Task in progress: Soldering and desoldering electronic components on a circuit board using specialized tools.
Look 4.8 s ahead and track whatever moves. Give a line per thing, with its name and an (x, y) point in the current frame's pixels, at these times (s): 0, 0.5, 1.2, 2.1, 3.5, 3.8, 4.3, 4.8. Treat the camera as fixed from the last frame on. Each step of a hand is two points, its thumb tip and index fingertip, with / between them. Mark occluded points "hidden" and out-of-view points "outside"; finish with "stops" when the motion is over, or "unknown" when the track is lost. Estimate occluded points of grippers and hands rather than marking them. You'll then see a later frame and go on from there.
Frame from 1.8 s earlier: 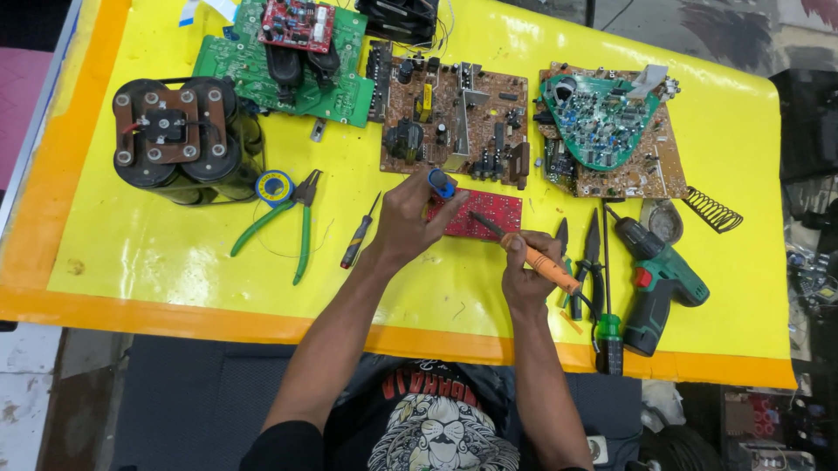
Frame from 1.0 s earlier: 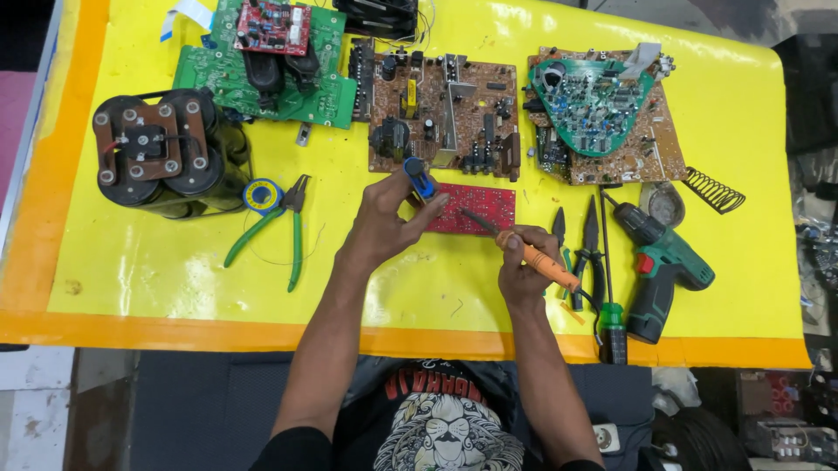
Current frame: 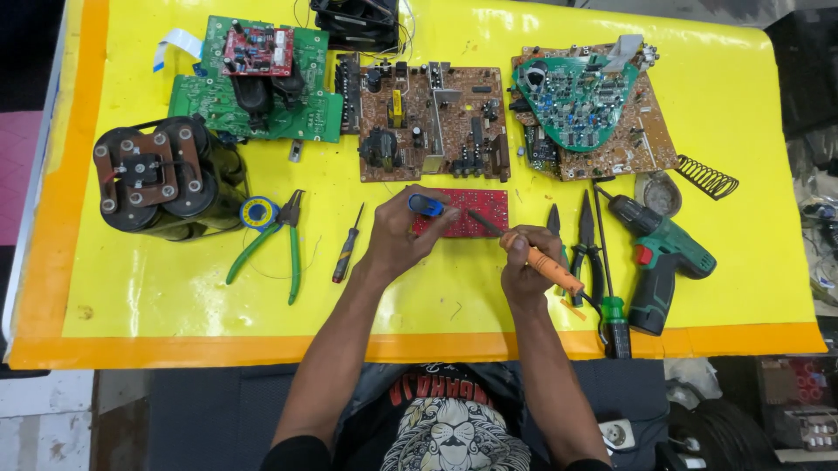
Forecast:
orange soldering iron: (534, 256) (532, 250) (527, 252) (536, 248) (530, 242) (529, 241) (524, 243) (523, 246)
blue and silver desoldering pump: (429, 207) (426, 211) (432, 211) (433, 214) (426, 207) (422, 205) (418, 198) (411, 194)
left hand: (454, 213)/(449, 203) (456, 212)/(449, 202) (456, 212)/(449, 203) (459, 212)/(450, 202) (453, 205)/(443, 197) (453, 203)/(441, 195) (443, 210)/(436, 200) (436, 210)/(426, 200)
right hand: (520, 236)/(518, 241) (520, 228)/(518, 231) (515, 235)/(516, 241) (524, 229)/(524, 235) (513, 223)/(513, 228) (514, 225)/(514, 230) (509, 227)/(510, 229) (503, 228)/(507, 229)

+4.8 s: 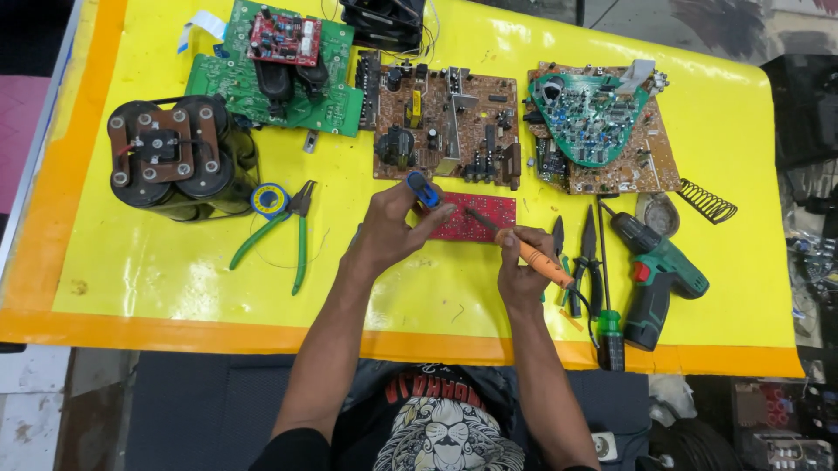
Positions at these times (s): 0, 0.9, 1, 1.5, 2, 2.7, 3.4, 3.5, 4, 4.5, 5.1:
orange soldering iron: (528, 253) (535, 256) (539, 256) (546, 263) (543, 253) (538, 255) (549, 256) (549, 256) (544, 262) (535, 254) (537, 256)
blue and silver desoldering pump: (426, 192) (420, 188) (418, 190) (425, 200) (437, 209) (439, 205) (443, 208) (441, 211) (425, 198) stops
left hand: (449, 210)/(440, 199) (445, 206)/(437, 195) (443, 208)/(437, 197) (457, 212)/(453, 200) (466, 214)/(460, 202) (466, 214)/(461, 206) (471, 219)/(464, 210) (471, 215)/(463, 204) (457, 210)/(449, 201) (455, 215)/(448, 203) (452, 215)/(446, 203)
right hand: (510, 234)/(512, 235) (521, 238)/(519, 239) (525, 236)/(525, 241) (534, 240)/(533, 248) (528, 233)/(525, 241) (525, 236)/(524, 244) (538, 235)/(534, 243) (537, 235)/(533, 242) (527, 239)/(527, 247) stops

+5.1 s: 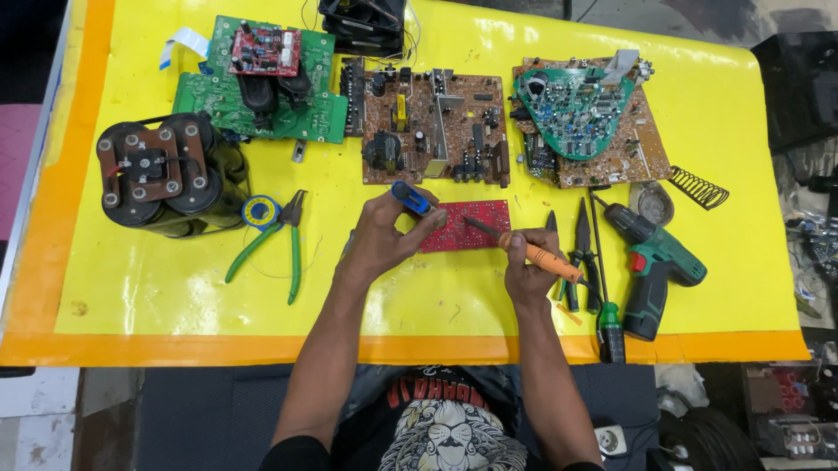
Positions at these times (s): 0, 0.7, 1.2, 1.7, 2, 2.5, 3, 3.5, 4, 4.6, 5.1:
orange soldering iron: (532, 253) (533, 256) (547, 252) (539, 262) (544, 260) (581, 278) outside (800, 238) (782, 236) (722, 249) (724, 233)
blue and silver desoldering pump: (414, 200) (428, 211) (433, 216) (418, 207) (408, 207) (385, 239) (383, 257) (381, 261) (384, 259) (350, 255) (291, 246)
left hand: (441, 216)/(435, 205) (455, 221)/(449, 211) (460, 221)/(454, 211) (449, 218)/(441, 208) (441, 217)/(435, 209) (417, 236)/(408, 227) (404, 247)/(392, 241) (405, 251)/(390, 243) (411, 249)/(398, 242) (370, 246)/(363, 236) (307, 246)/(299, 233)
right hand: (517, 234)/(518, 241) (518, 235)/(517, 241) (529, 227)/(529, 235) (520, 241)/(516, 248) (521, 241)/(516, 246) (543, 259)/(540, 254) outside/(817, 271) (776, 214)/(766, 223) (763, 208)/(750, 218) (719, 237)/(709, 237) (728, 277)/(709, 285)

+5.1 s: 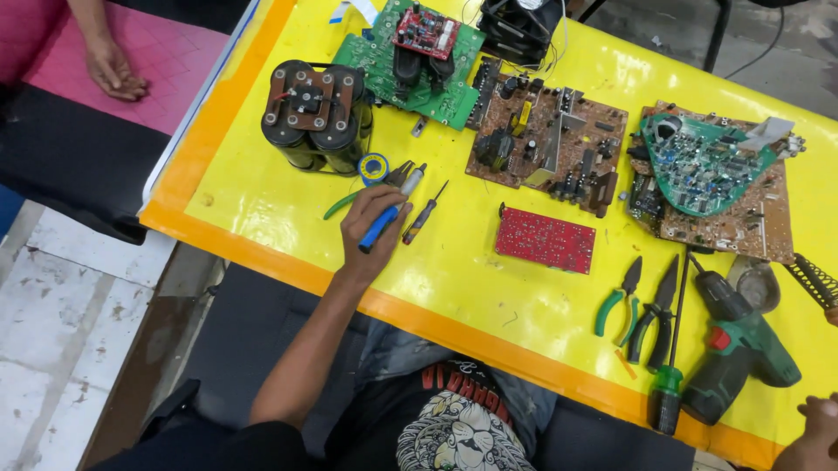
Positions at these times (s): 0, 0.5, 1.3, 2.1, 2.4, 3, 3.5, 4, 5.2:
blue and silver desoldering pump: (394, 208) (398, 221) (423, 227) (406, 196) (407, 193) (410, 190) (404, 201) stops
small dark-handled screwdriver: (426, 213) (426, 213) (426, 213) (426, 213) (454, 223) (433, 206) (429, 211) stops
long green and black screwdriver: (672, 356) (672, 356) (672, 356) (672, 356) (672, 356) (672, 356) (672, 356) (667, 366) (833, 357)
left hand: (408, 213)/(406, 199) (414, 270)/(415, 203) (405, 266)/(417, 232) (397, 227)/(409, 198) (408, 224)/(406, 198) (414, 240)/(420, 220) (410, 248)/(431, 224) (404, 249)/(432, 225) (508, 230)/(494, 212)

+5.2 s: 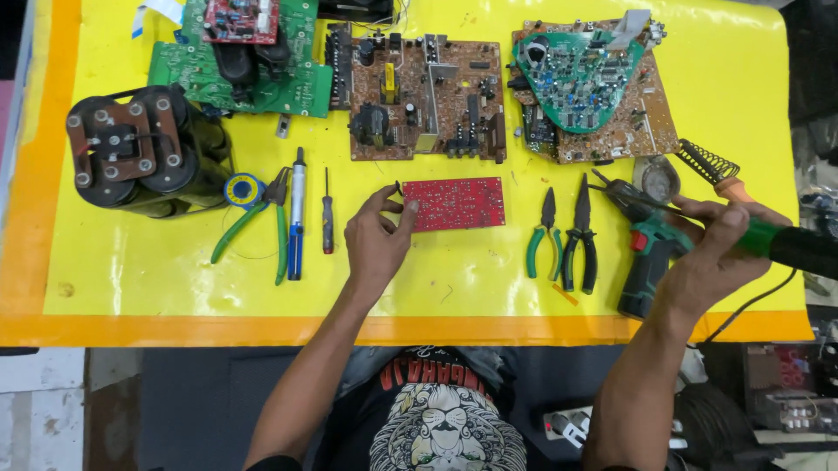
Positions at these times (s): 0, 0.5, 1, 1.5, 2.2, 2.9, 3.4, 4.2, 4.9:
blue and silver desoldering pump: (297, 216) (297, 216) (297, 216) (297, 216) (298, 211) (320, 213) stops
long green and black screwdriver: (727, 228) (680, 281) (642, 371) (591, 297) (652, 267) (663, 266) (662, 265) (662, 259) (658, 253)
green-handled bent-nose pliers: (264, 218) (264, 218) (264, 218) (264, 218) (264, 218) (269, 217) (271, 216) (226, 211) (106, 94)
left hand: (414, 204)/(397, 188) (409, 206)/(398, 194) (411, 206)/(399, 192) (408, 218)/(393, 193) (297, 238)/(269, 229) (294, 239)/(242, 218) (296, 238)/(241, 226) (274, 183)/(228, 233) (83, 61)/(110, 80)
right hand: (732, 206)/(735, 201) (658, 208)/(616, 209) (602, 282)/(608, 248) (527, 226)/(529, 195) (566, 216)/(551, 206) (570, 222)/(564, 215) stops

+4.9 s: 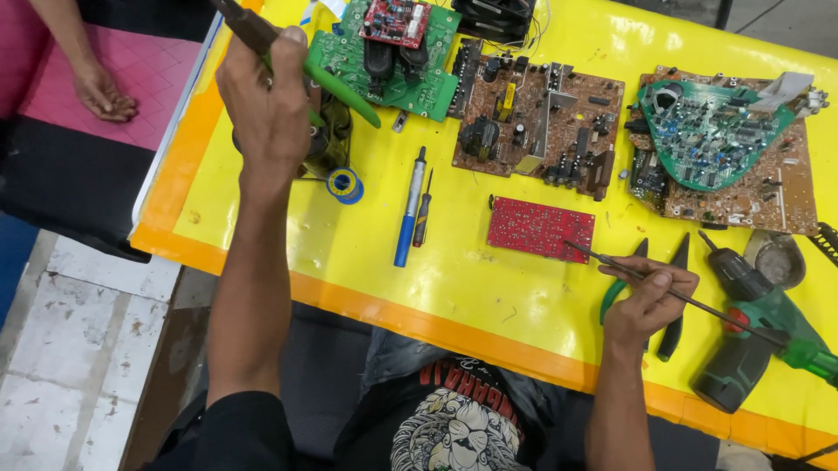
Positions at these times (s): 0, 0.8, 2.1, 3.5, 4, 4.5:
long green and black screwdriver: (762, 336) (831, 306) (661, 252) (774, 275) (740, 259) (713, 359)
green-handled bent-nose pliers: (291, 65) (503, 280) (555, 287) (507, 203) (508, 206) (506, 222)
left hand: (288, 36)/(296, 54) (521, 302)/(506, 284) (538, 371)/(452, 261) (505, 190)/(512, 164) (530, 199)/(509, 158) (518, 222)/(504, 176)
right hand: (663, 272)/(654, 269) (694, 308)/(681, 299) (631, 283)/(600, 276) (676, 239)/(641, 243) (596, 232)/(597, 228) (587, 244)/(581, 245)

